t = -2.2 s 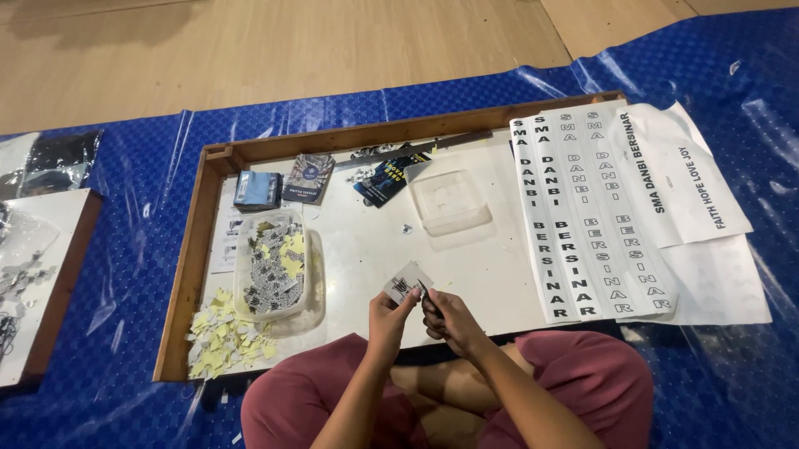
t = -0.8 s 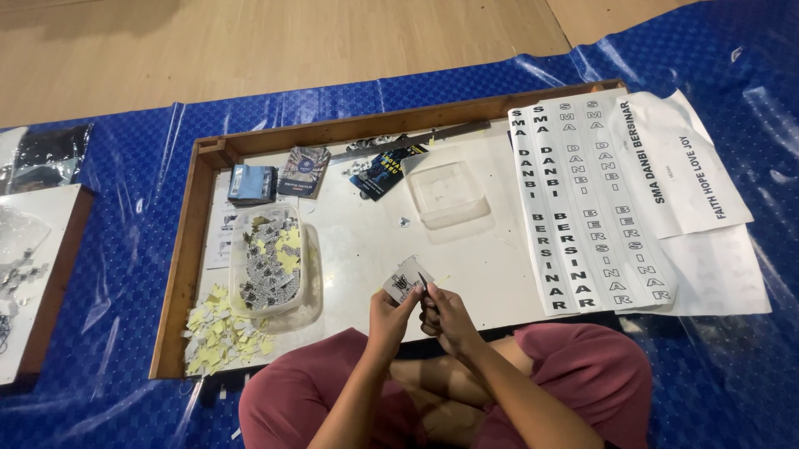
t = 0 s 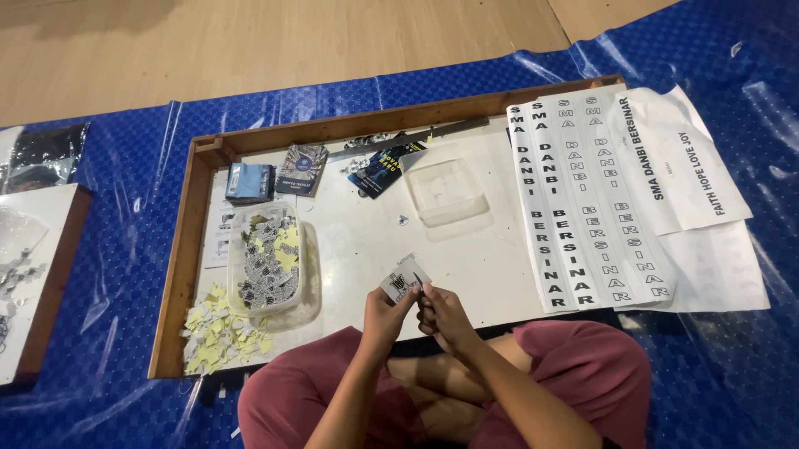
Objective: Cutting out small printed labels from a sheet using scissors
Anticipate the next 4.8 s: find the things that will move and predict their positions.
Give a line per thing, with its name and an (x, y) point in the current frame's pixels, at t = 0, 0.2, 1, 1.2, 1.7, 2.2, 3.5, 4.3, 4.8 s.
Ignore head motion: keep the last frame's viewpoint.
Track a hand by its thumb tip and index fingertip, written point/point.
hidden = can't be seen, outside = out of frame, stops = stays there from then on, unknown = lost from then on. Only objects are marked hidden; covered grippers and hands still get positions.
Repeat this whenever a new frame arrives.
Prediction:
left hand: (417, 291)/(415, 292) (419, 291)/(416, 292) (413, 303)/(406, 307) (414, 303)/(407, 308) (416, 301)/(408, 314) (415, 298)/(408, 313) (421, 288)/(419, 293) (412, 288)/(411, 286) (410, 292)/(410, 292)

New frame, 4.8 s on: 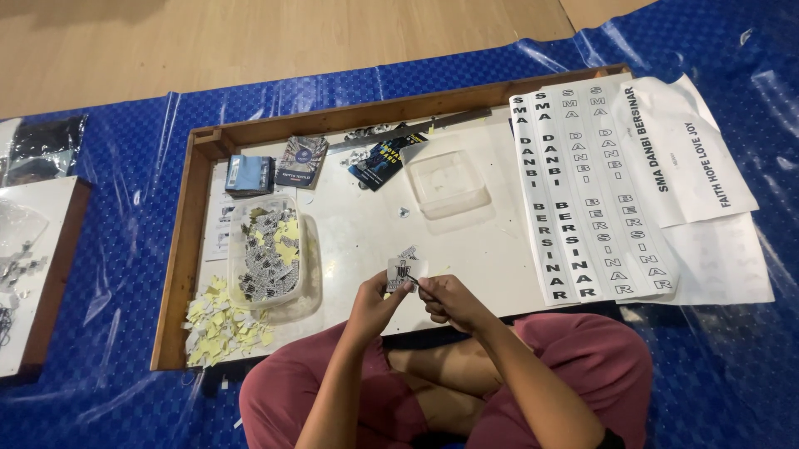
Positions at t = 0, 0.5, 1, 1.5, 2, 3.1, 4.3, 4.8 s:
left hand: (410, 284)/(410, 285) (408, 285)/(410, 280) (411, 282)/(407, 277) (416, 278)/(413, 277) (414, 277)/(412, 276) (417, 280)/(413, 280) (401, 272)/(402, 271) (402, 269)/(403, 278)
right hand: (417, 276)/(436, 297) (418, 276)/(432, 298) (420, 272)/(434, 294) (425, 269)/(433, 293) (423, 271)/(431, 293) (421, 274)/(434, 293) (417, 276)/(419, 304) (424, 275)/(434, 303)

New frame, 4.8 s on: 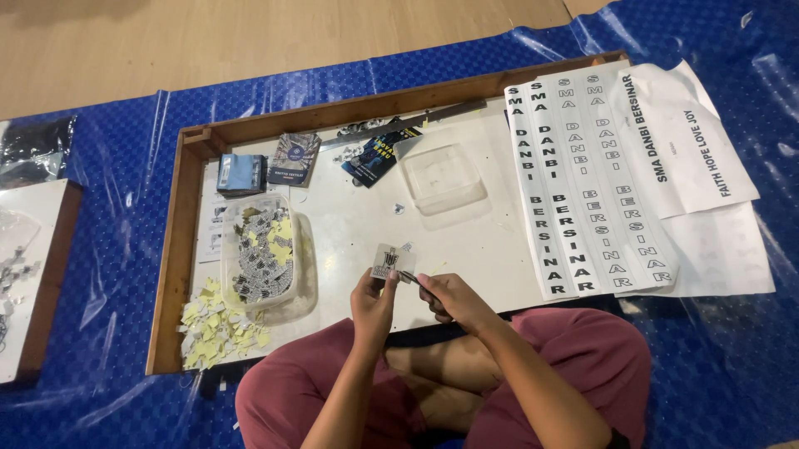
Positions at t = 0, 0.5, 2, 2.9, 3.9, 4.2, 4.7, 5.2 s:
small printed label: (391, 261) (400, 266) stops
left hand: (396, 269)/(396, 278) (407, 272)/(406, 281) (407, 276)/(406, 281) (407, 276)/(407, 280) (408, 280)/(408, 282) (411, 281)/(409, 281) (410, 278)/(409, 282) (398, 276)/(398, 283)

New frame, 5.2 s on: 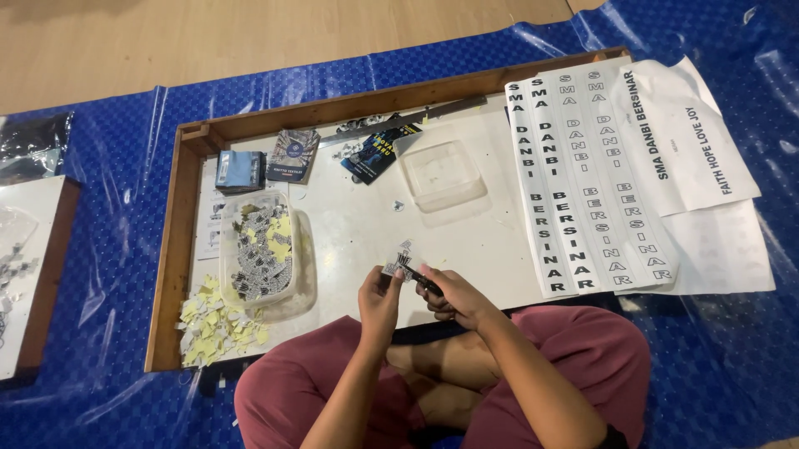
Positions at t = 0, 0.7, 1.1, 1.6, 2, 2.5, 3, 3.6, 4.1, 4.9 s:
small printed label: (401, 264) (384, 255) (388, 257) (408, 264) (410, 267) (412, 270) (411, 270) (408, 273) stops
left hand: (397, 273)/(398, 280) (379, 265)/(384, 274) (385, 272)/(389, 286) (405, 276)/(404, 290) (407, 279)/(405, 288) (411, 282)/(409, 290) (413, 281)/(411, 289) (413, 281)/(414, 296) (405, 276)/(404, 281) (406, 276)/(406, 285)
right hand: (420, 263)/(423, 294) (437, 256)/(423, 280) (420, 269)/(419, 300) (422, 269)/(424, 299) (420, 270)/(420, 297) (420, 272)/(432, 299) (420, 269)/(436, 292) (431, 258)/(429, 291) (421, 269)/(424, 294) (422, 274)/(424, 294)

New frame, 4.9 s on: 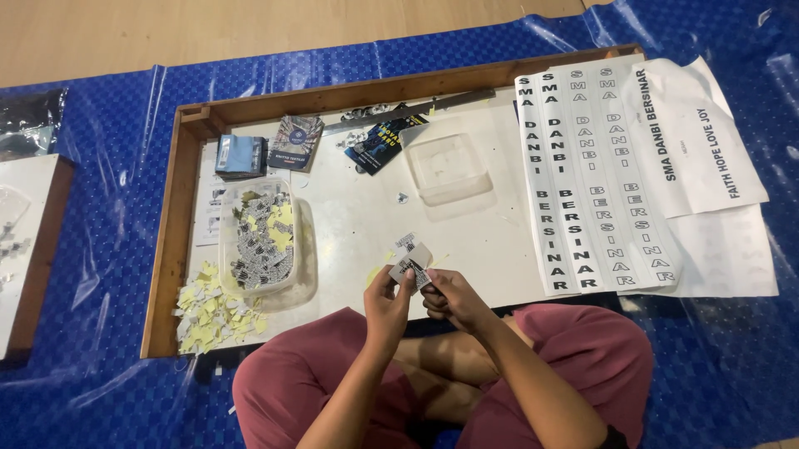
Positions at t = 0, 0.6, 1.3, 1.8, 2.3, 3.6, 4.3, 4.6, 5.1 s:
black thread snips: (423, 274) (424, 273) (421, 266) (420, 265) (420, 265) (447, 261) (452, 258) (441, 258) (426, 279)
left hand: (412, 270)/(412, 279) (413, 273)/(415, 282) (415, 276)/(415, 285) (414, 271)/(411, 279) (416, 273)/(412, 279) (408, 264)/(415, 275) (433, 278)/(430, 273) (419, 273)/(417, 279) (416, 272)/(412, 276)
right hand: (427, 268)/(429, 289) (428, 267)/(430, 288) (426, 266)/(425, 289) (427, 265)/(428, 287) (428, 267)/(422, 285) (432, 262)/(430, 267) (439, 262)/(438, 269) (442, 262)/(433, 278) (427, 265)/(434, 294)

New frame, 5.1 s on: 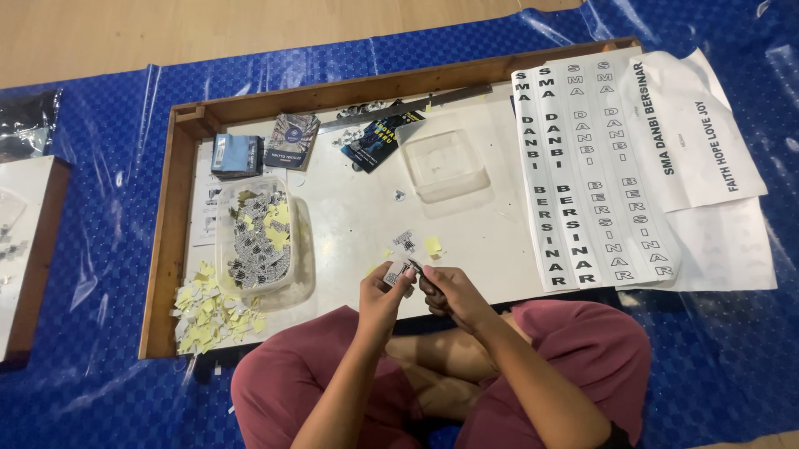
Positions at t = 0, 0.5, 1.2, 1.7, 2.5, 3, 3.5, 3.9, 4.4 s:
small printed label: (399, 271) (399, 271) (403, 271) (422, 280) stops
black thread snips: (423, 277) (419, 271) (418, 269) (419, 265) (417, 267) (416, 267) (415, 267) (415, 266) (415, 260)

